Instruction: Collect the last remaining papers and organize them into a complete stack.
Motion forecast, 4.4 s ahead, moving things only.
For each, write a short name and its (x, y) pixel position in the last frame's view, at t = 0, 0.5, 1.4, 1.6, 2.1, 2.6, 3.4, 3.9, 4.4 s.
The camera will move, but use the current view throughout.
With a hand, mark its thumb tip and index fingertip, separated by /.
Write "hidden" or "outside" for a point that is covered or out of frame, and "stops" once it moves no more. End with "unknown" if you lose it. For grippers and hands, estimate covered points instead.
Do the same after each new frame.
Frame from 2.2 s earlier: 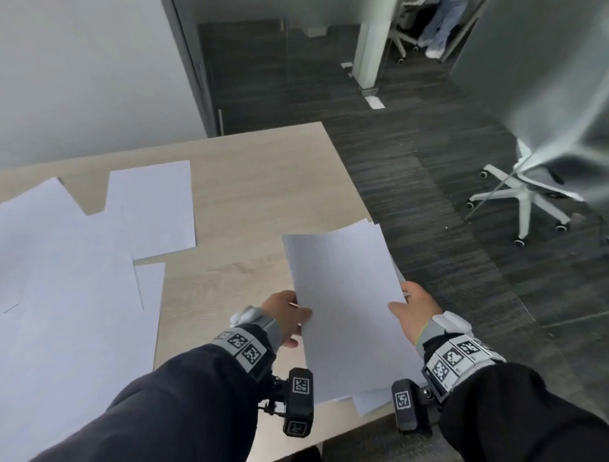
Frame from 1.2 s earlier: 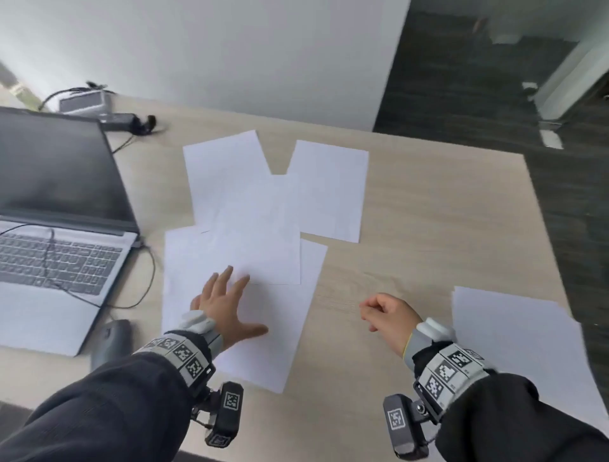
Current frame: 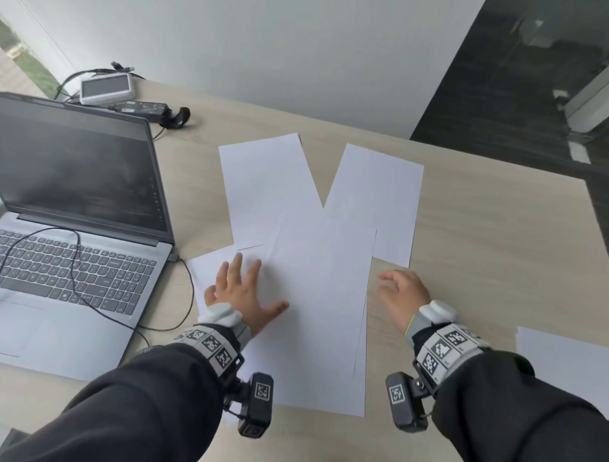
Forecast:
bunch of loose white sheets: (304, 310) (305, 297) (332, 281) (326, 301) (339, 294) (344, 292) (340, 308) (343, 294) (348, 298)
white paper sheet: (374, 203) (402, 231) (397, 248) (381, 254) (371, 276) (376, 276) hidden hidden hidden
white paper sheet: (271, 189) (271, 189) (271, 189) (271, 189) (297, 173) (290, 172) (362, 245) (363, 312) hidden
left hand: (286, 300)/(258, 258) (286, 287)/(262, 246) (321, 266)/(297, 232) (320, 269)/(315, 238) (303, 234)/(283, 198) (297, 224)/(284, 202) (297, 265)/(327, 263) (264, 290)/(275, 252) (301, 283)/(306, 243)
right hand: (384, 288)/(377, 277) (399, 288)/(427, 275) (399, 294)/(403, 284) (385, 300)/(397, 294) (379, 312)/(398, 280) (379, 311)/(399, 282) (429, 294)/(420, 282) (411, 306)/(413, 291) (395, 305)/(395, 287)

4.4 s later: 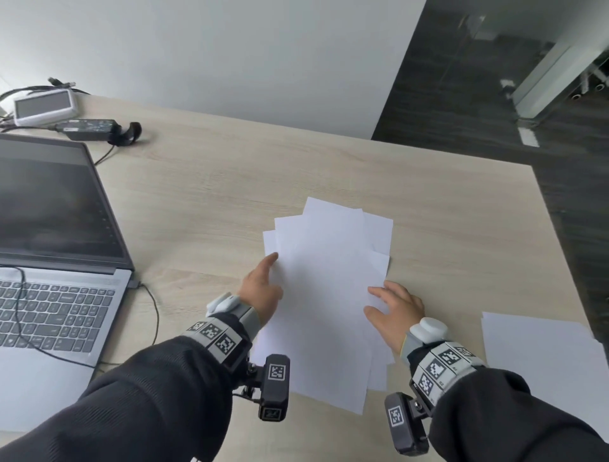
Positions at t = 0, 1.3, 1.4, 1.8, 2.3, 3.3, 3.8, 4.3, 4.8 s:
bunch of loose white sheets: (322, 305) (324, 317) (323, 320) (319, 316) (336, 223) (350, 240) (342, 275) (398, 274) (543, 414)
left hand: (273, 295)/(275, 253) (289, 275)/(265, 265) (292, 277)/(279, 273) (293, 289)/(291, 282) (306, 233)/(305, 224) (295, 256)/(296, 237) (294, 272)/(290, 245) (358, 293)/(354, 280) (495, 406)/(496, 394)
right hand: (369, 306)/(367, 288) (379, 295)/(380, 293) (378, 294)/(379, 292) (371, 296)/(372, 286) (383, 266)/(397, 274) (384, 274)/(388, 283) (381, 282)/(380, 276) (439, 304)/(439, 293) outside

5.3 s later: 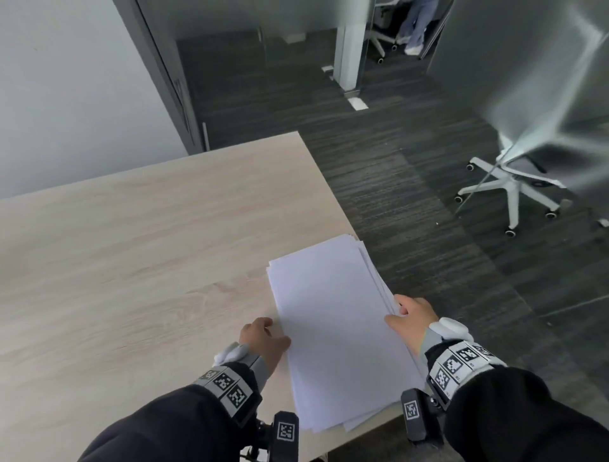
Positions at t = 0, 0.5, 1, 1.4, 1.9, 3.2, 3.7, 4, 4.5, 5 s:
stack of white paper: (338, 331) (358, 325) (395, 354) (346, 305) (280, 249) (271, 293) (264, 298) (264, 293) (264, 306) (253, 267)
left hand: (285, 338)/(270, 321) (326, 313)/(300, 302) (358, 321)/(340, 303) (310, 295)/(294, 279) (230, 275)/(234, 257) (230, 299)/(227, 287) (224, 309)/(221, 291) (227, 315)/(221, 290) (229, 308)/(222, 297) (223, 305)/(221, 284)
right hand: (388, 316)/(391, 303) (399, 319)/(398, 317) (430, 355)/(427, 342) (382, 318)/(377, 300) (322, 271)/(318, 266) (304, 295)/(305, 279) (298, 309)/(301, 291) (293, 317)/(301, 289) (323, 319)/(324, 314) (328, 312)/(324, 319)

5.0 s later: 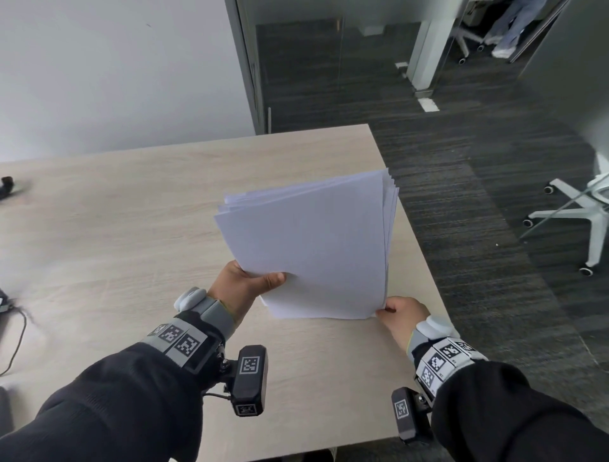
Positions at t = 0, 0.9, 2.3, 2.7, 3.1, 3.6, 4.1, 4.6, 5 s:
stack of white paper: (314, 248) (280, 259) (270, 304) (267, 304) (279, 253) (287, 234) (295, 235) (291, 241) (287, 247)
left hand: (285, 277)/(284, 257) (249, 253)/(245, 257) (241, 302)/(228, 305) (233, 311)/(224, 304) (238, 273)/(232, 249) (240, 264)/(236, 237) (238, 255)/(235, 229) (244, 259)/(240, 239) (253, 265)/(244, 243)
right hand: (377, 309)/(371, 314) (367, 301)/(365, 306) (346, 314)/(346, 324) (337, 313)/(343, 314) (321, 284)/(331, 263) (333, 266)/(330, 260) (333, 258)/(331, 257) (333, 265)/(335, 266) (316, 278)/(316, 271)

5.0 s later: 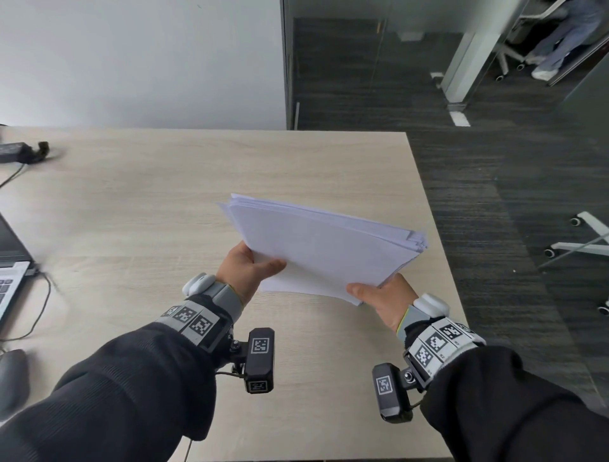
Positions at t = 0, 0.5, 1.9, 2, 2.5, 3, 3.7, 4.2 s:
stack of white paper: (322, 250) (306, 312) (327, 246) (328, 247) (328, 247) (327, 248) (342, 235) (350, 311)
left hand: (286, 264)/(278, 240) (276, 246)/(278, 228) (248, 169)/(273, 184) (256, 171)/(277, 188) (274, 184)/(280, 188) (291, 214)/(271, 179) (284, 242)/(291, 244) (307, 308)/(309, 312)
right hand: (348, 286)/(348, 279) (357, 266)/(347, 264) (416, 200)/(379, 212) (411, 208)/(379, 215) (405, 216)/(379, 217) (403, 204)/(378, 213) (395, 260)/(386, 244) (396, 306)/(391, 302)

